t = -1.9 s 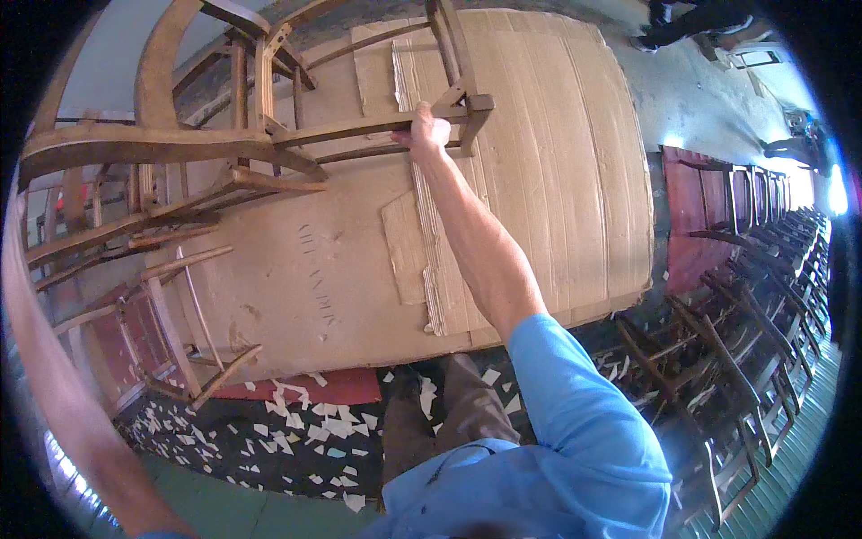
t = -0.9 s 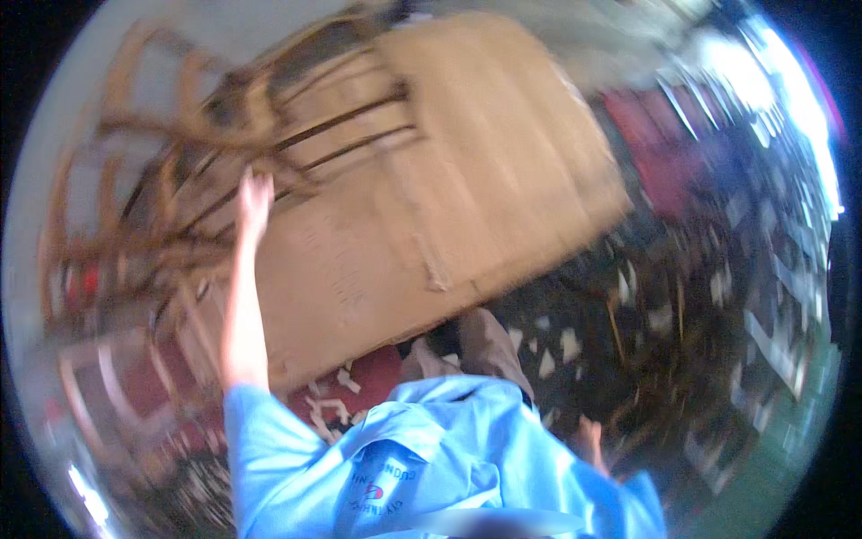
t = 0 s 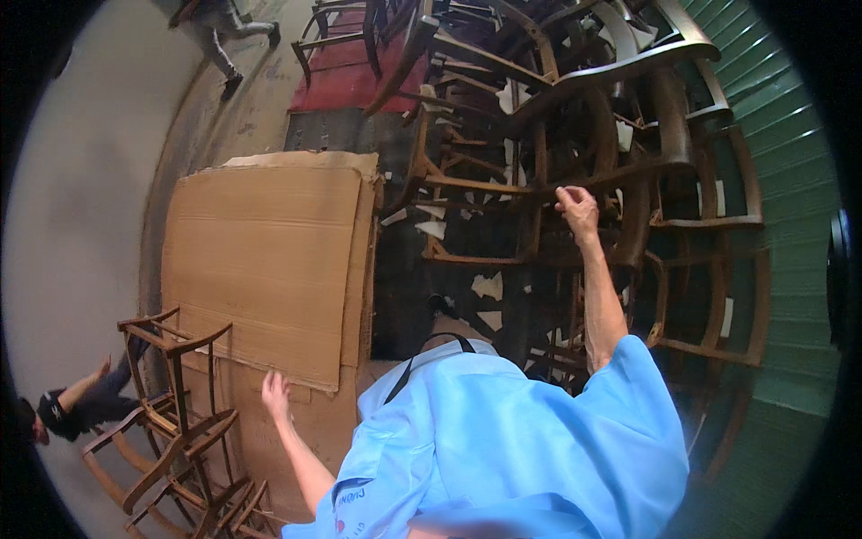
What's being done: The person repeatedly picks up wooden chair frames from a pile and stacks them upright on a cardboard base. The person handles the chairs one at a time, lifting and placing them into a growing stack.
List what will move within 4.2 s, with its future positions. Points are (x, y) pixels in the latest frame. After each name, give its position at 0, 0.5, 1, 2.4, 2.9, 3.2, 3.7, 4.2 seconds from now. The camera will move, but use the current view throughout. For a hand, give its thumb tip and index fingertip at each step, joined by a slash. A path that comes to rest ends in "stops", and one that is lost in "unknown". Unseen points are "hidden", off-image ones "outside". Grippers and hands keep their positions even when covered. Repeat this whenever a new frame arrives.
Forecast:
wooden chair frame: (545, 61) (545, 61) (550, 62) (541, 55) outside (239, 78) (146, 180) (131, 269)
left hand: (278, 376)/(274, 373) (347, 165)/(345, 161) (440, 24)/(417, 33) (397, 104)/(381, 92) (306, 170)/(291, 169) (307, 199)/(313, 199) (122, 296)/(116, 304) (107, 374)/(100, 382)
right hand: (559, 190)/(563, 190) (683, 60)/(693, 67) (703, 59)/(720, 85) (744, 36)/(753, 42) unknown

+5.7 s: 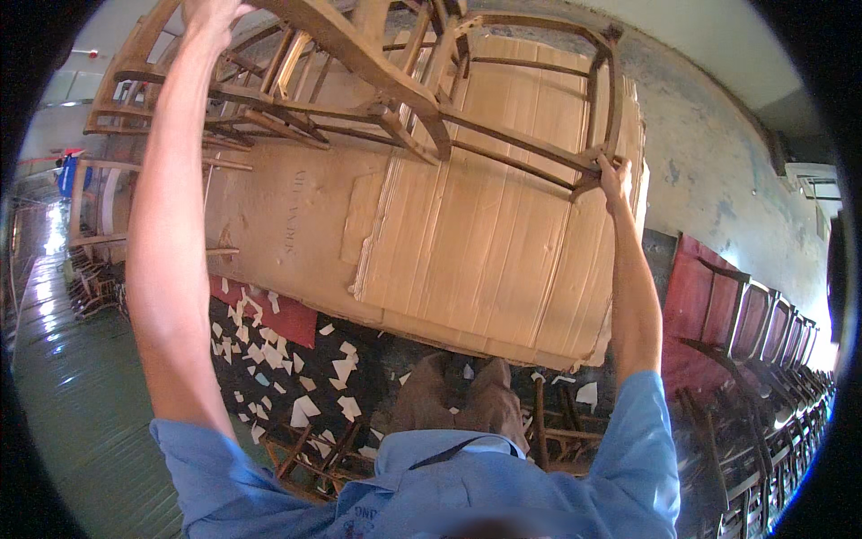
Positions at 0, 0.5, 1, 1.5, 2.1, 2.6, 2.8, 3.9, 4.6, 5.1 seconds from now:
wooden chair frame: (438, 67) (433, 67) (435, 78) (433, 74) (410, 89) (412, 78) (412, 82) (413, 53) stops
left hand: outside outside outside outside outside outside (238, 25)/(183, 23) (235, 304)/(236, 299) (348, 407)/(348, 399) (410, 409)/(411, 399)
right hand: (597, 154)/(614, 159) (594, 148)/(610, 147) (591, 147)/(607, 145) (595, 158)/(607, 153) (584, 179)/(587, 173) (572, 180)/(583, 162) (574, 178)/(589, 155) (429, 467)/(449, 460) outside outside

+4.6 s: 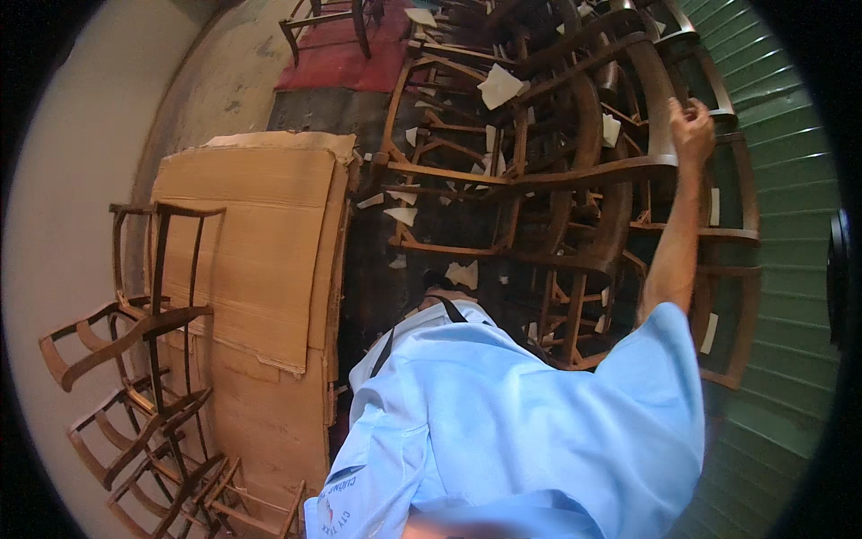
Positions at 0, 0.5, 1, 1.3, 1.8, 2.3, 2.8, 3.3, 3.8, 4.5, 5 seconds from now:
wooden chair frame: (520, 139) (519, 146) (522, 159) (521, 164) (518, 168) (519, 161) (522, 159) (516, 168) (521, 169) (508, 132) (461, 118)
white foam sheet: (500, 86) (500, 86) (500, 86) (500, 86) (534, 97) (633, 206) hidden hidden hidden hidden hidden
left hand: (369, 381)/(368, 380) (336, 314)/(334, 314) (463, 153)/(453, 151) (502, 117)/(479, 117) (535, 103)/(529, 103) (624, 205)/(624, 191) (648, 179)/(647, 162) (423, 130)/(398, 107) (387, 134)/(376, 138) (331, 206)/(333, 212) (337, 279)/(340, 282)
right hand: (668, 100)/(690, 101) (653, 116)/(655, 121) (669, 192)/(680, 192) (671, 202)/(681, 202) (670, 203)/(681, 198) (667, 201)/(679, 198) (668, 200)/(678, 196) (670, 201)/(682, 196) (688, 206)/(701, 203) (766, 155)/(776, 132) unknown

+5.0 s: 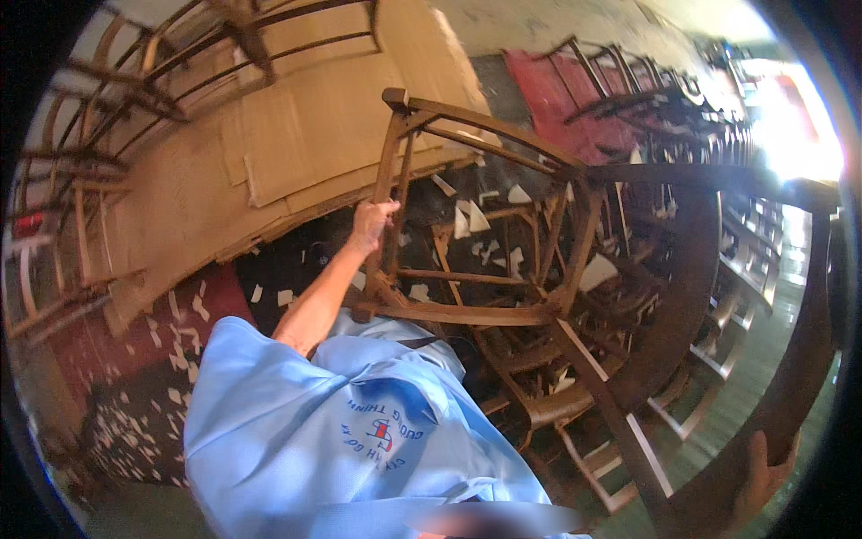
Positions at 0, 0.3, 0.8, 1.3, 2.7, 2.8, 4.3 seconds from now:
wooden chair frame: (579, 243) (402, 129) (167, 136) (125, 190) (71, 175) (70, 183) (42, 231)
left hand: (397, 203)/(394, 207) (342, 218)/(339, 221) (318, 236)/(332, 236) (239, 233)/(251, 241) unknown

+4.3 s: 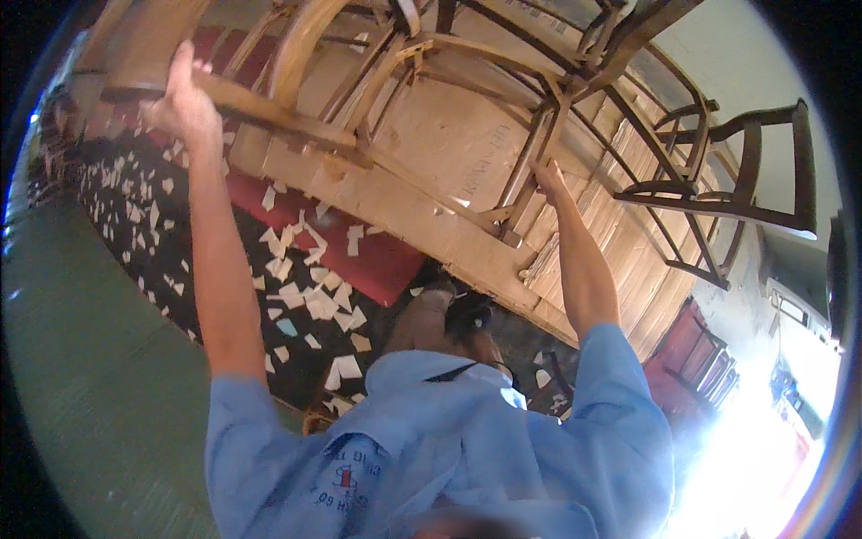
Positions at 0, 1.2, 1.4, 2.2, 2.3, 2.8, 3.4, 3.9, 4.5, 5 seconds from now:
wooden chair frame: (384, 92) (337, 120) (374, 201) stops
wooden chair frame: hidden hidden hidden (367, 488) (367, 488) (367, 488) (367, 488) (367, 479) (369, 506) (381, 522)
left hand: (189, 44)/(167, 49) (440, 210)/(439, 213) (437, 211)/(434, 212) (489, 418)/(495, 412) (489, 429)/(495, 423) (472, 369)/(476, 361) (515, 445)/(521, 432) (478, 436)/(482, 422) (479, 430)/(485, 417) (487, 421)/(490, 411)
right hand: (526, 160)/(535, 164) (477, 492)/(474, 493) (450, 497)/(447, 498) (362, 440)/(357, 437) (354, 435)/(348, 430) (375, 459)/(369, 451) outside outside outside outside

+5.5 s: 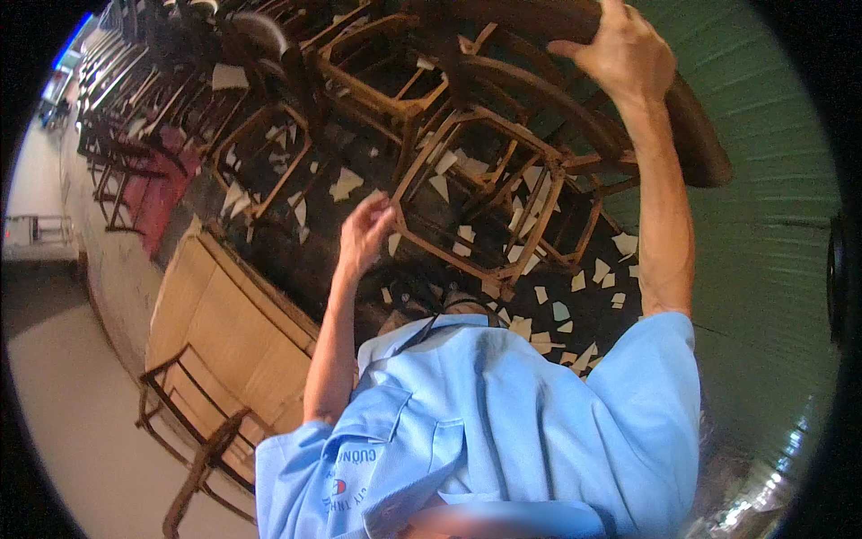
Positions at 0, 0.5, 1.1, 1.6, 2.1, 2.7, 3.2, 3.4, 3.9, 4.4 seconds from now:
wooden chair frame: (519, 135) (543, 156) (557, 182) (533, 171) (372, 289) (223, 441) (260, 462) (287, 464) (322, 467) (332, 443)
left hand: (394, 209)/(387, 194) (604, 135)/(584, 74) (674, 214)/(656, 164) (514, 197)/(527, 137) outside outside outside outside outside outside
right hand: (568, 45)/(614, 16) (689, 167)/(733, 150) (665, 202)/(658, 200) (717, 175)/(709, 178) (572, 250)/(549, 227) (89, 403)/(83, 397) (185, 511)/(182, 509) outside/(238, 535) (250, 421)/(224, 414) (253, 357)/(255, 355)

